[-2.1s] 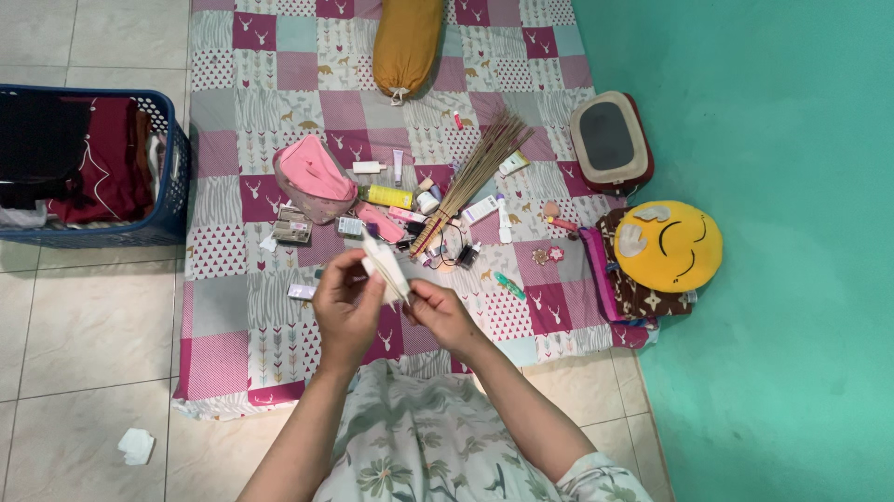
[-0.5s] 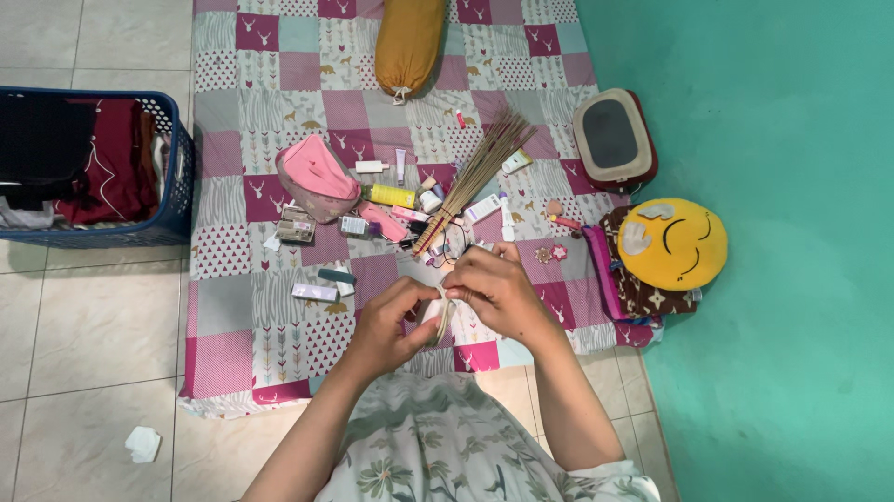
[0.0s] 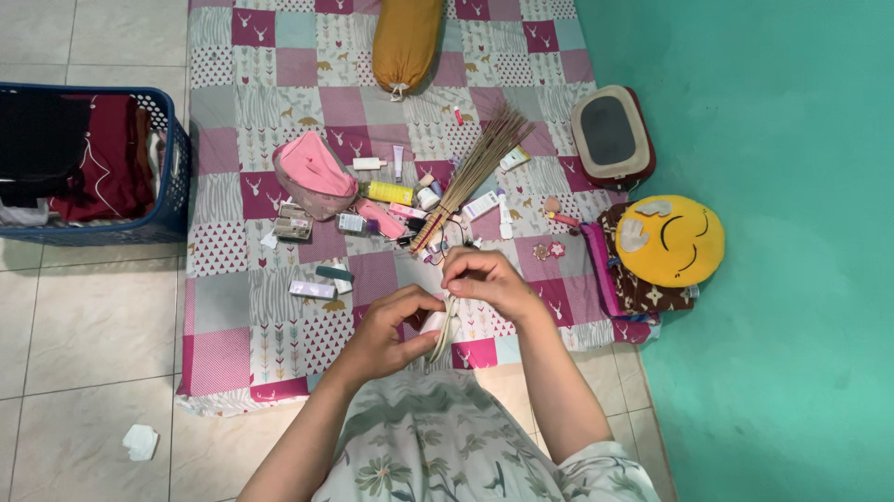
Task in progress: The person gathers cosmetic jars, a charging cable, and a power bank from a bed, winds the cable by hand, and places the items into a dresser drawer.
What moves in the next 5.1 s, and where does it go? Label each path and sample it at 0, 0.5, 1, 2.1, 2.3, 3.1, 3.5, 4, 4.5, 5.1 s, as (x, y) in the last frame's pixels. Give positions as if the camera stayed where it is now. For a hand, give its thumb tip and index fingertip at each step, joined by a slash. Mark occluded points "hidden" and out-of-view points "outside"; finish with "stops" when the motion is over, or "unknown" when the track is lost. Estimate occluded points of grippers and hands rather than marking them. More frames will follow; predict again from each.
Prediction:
white charger with coiled cable: (439, 329) (430, 304) (380, 268) (424, 301) (435, 312) (444, 332) (431, 313) (416, 298) (388, 290) (367, 307)
left hand: (439, 336)/(440, 310) (422, 311)/(420, 286) (377, 277)/(360, 259) (427, 309)/(422, 287) (436, 320)/(431, 296) (433, 343)/(441, 318) (423, 323)/(424, 299) (408, 304)/(403, 284) (383, 298)/(366, 284) (365, 316)/(325, 304)
right hand: (451, 288)/(449, 287) (437, 280)/(431, 275) (408, 308)/(398, 313) (440, 308)/(441, 299) (452, 300)/(449, 293) (454, 289)/(449, 292) (438, 276)/(430, 278) (428, 284)/(416, 271) (423, 308)/(409, 291) (412, 347)/(408, 307)

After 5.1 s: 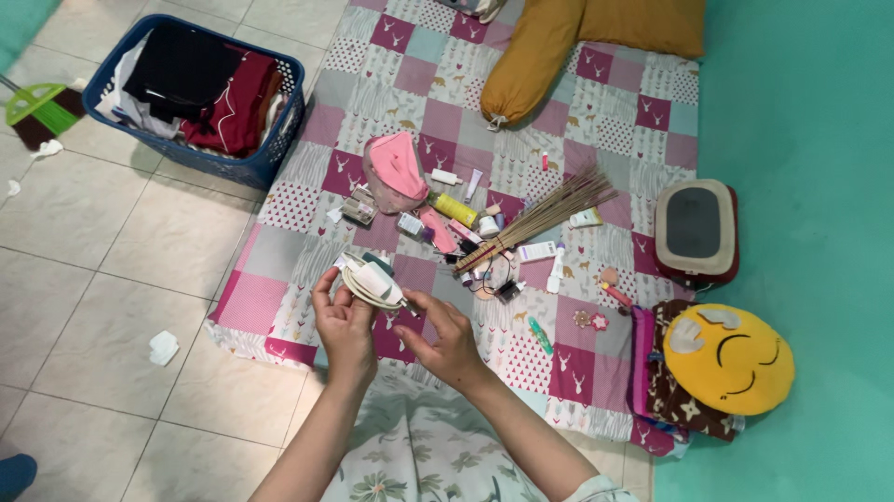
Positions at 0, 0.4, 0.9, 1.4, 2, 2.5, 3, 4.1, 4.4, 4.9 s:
white charger with coiled cable: (372, 280) (328, 281) (217, 269) (124, 294) (43, 290) (12, 269) outside outside outside outside
left hand: (368, 289)/(339, 266) (332, 288)/(312, 265) (220, 283)/(202, 254) (117, 302)/(99, 281) (50, 295)/(12, 289) (15, 280)/outside outside outside outside outside
right hand: (396, 330)/(406, 292) (360, 309)/(364, 284) (261, 292)/(262, 266) (190, 300)/(183, 282) (110, 283)/(95, 269) (84, 261)/(58, 247) outside outside outside outside

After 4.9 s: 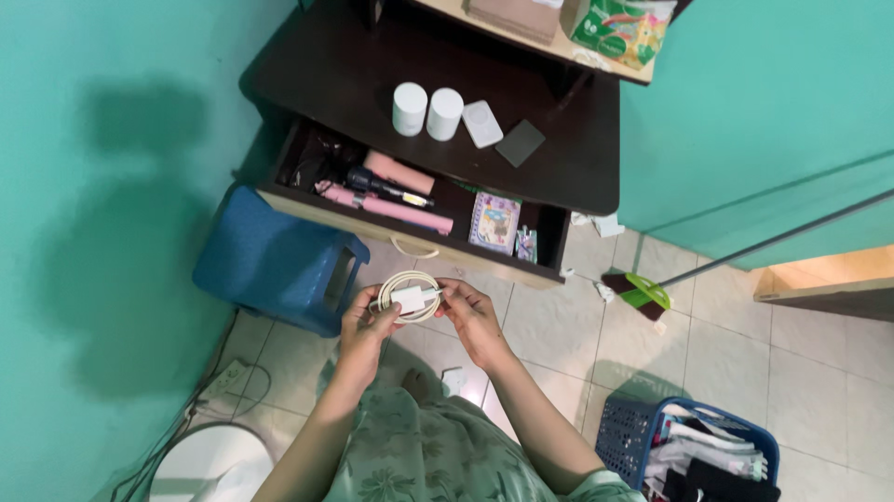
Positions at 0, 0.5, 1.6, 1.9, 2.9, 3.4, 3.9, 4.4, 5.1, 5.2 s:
white charger with coiled cable: (409, 297) (363, 227) (298, 178) (294, 176) (291, 170) (291, 170) hidden hidden hidden hidden
left hand: (396, 307)/(393, 290) (356, 240)/(351, 231) (303, 193)/(283, 174) (300, 200)/(281, 180) (366, 203)/(362, 162) (441, 264)/(458, 227) (503, 391)/(543, 373) outside outside outside
right hand: (448, 290)/(432, 285) (397, 215)/(386, 211) (313, 180)/(322, 167) (307, 185)/(316, 170) (381, 201)/(394, 171) (456, 277)/(492, 256) (511, 423)/(553, 435) outside outside outside

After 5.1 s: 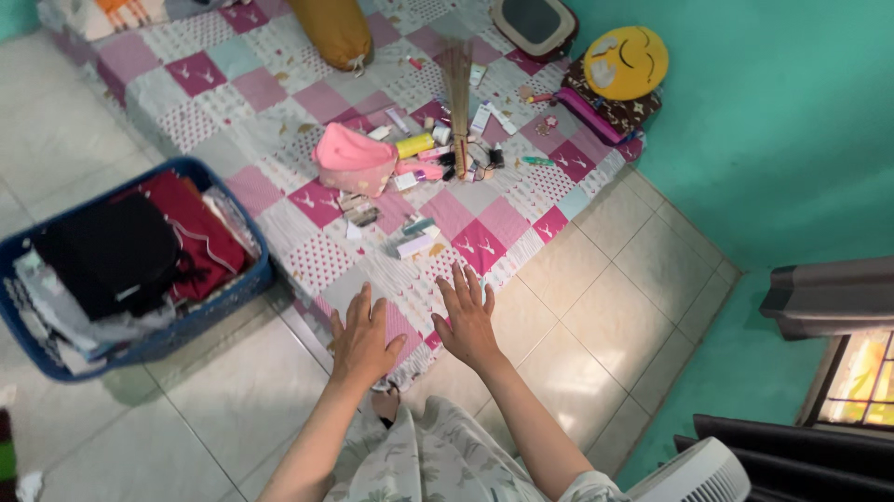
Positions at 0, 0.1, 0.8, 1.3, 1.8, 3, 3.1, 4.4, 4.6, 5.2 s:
black power adapter with cord: (447, 160) (447, 160) (447, 160) (447, 160) (447, 160) (447, 160) (447, 160) (495, 122) (530, 105) (555, 134)
left hand: (403, 340)/(381, 299) (405, 327)/(385, 286) (468, 271)/(453, 236) (551, 233)/(535, 200) (562, 197)/(545, 167) (534, 170)/(514, 153) (530, 173)/(510, 156) (521, 177)/(502, 164) (528, 162)/(503, 149) (560, 135)/(549, 133)
right hand: (434, 319)/(441, 281) (437, 308)/(443, 270) (501, 259)/(513, 226) (579, 222)/(588, 191) (590, 184)/(595, 156) (533, 166)/(525, 152) (526, 170)/(518, 158) (518, 108)/(511, 108) (537, 81)/(532, 81) (641, 17)/(635, 16)

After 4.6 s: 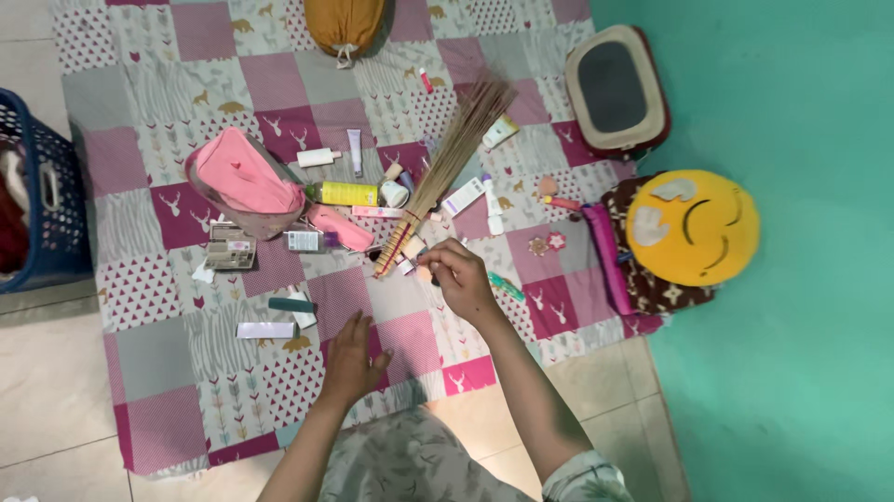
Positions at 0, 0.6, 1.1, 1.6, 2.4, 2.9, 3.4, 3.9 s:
black power adapter with cord: (436, 276) (370, 400) (392, 448) (420, 448) (461, 451) (392, 426) (373, 453) (357, 400)
short thin black cord: hidden (499, 435) (310, 457) (291, 414) (199, 440) (482, 375) (440, 443) outside
left hand: (389, 353)/(366, 315) (381, 400)/(376, 377) (375, 452)/(392, 437) (270, 426)/(293, 435) (292, 433)/(237, 413) (392, 476)/(363, 433) outside/(367, 459) (351, 466)/(343, 429)
right hand: (435, 265)/(423, 263) (544, 375)/(524, 372) (397, 474)/(396, 444) (417, 449)/(396, 430) (468, 437)/(458, 446) (409, 449)/(407, 414) (383, 497)/(362, 477) (386, 450)/(360, 429)

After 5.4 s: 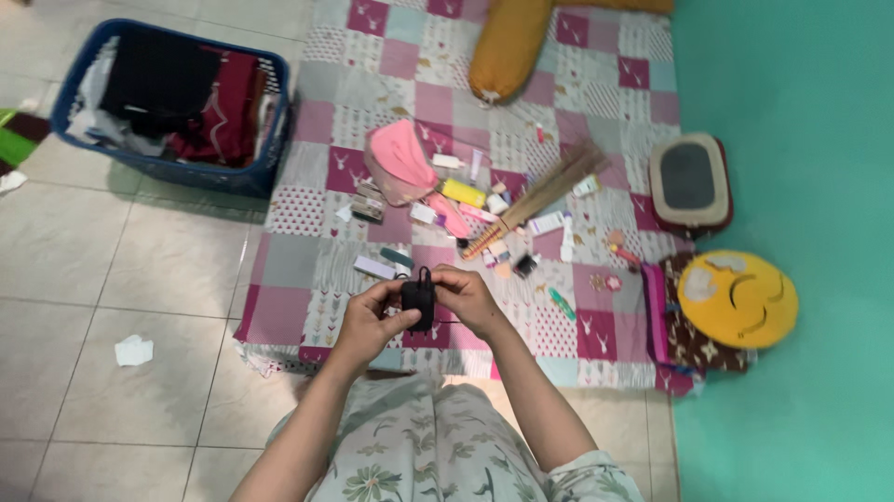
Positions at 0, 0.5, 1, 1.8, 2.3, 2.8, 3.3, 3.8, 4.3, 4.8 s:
black power adapter with cord: (418, 303) (239, 291) (39, 352) outside outside outside outside outside outside hidden
short thin black cord: hidden (203, 270) (112, 399) outside outside outside outside outside outside outside
left hand: (416, 315)/(413, 289) (262, 293)/(256, 275) (86, 350)/(79, 333) outside outside outside outside outside outside outside
right hand: (430, 291)/(421, 287) (286, 311)/(279, 271) (127, 356)/(115, 317) outside outside outside outside outside outside outside

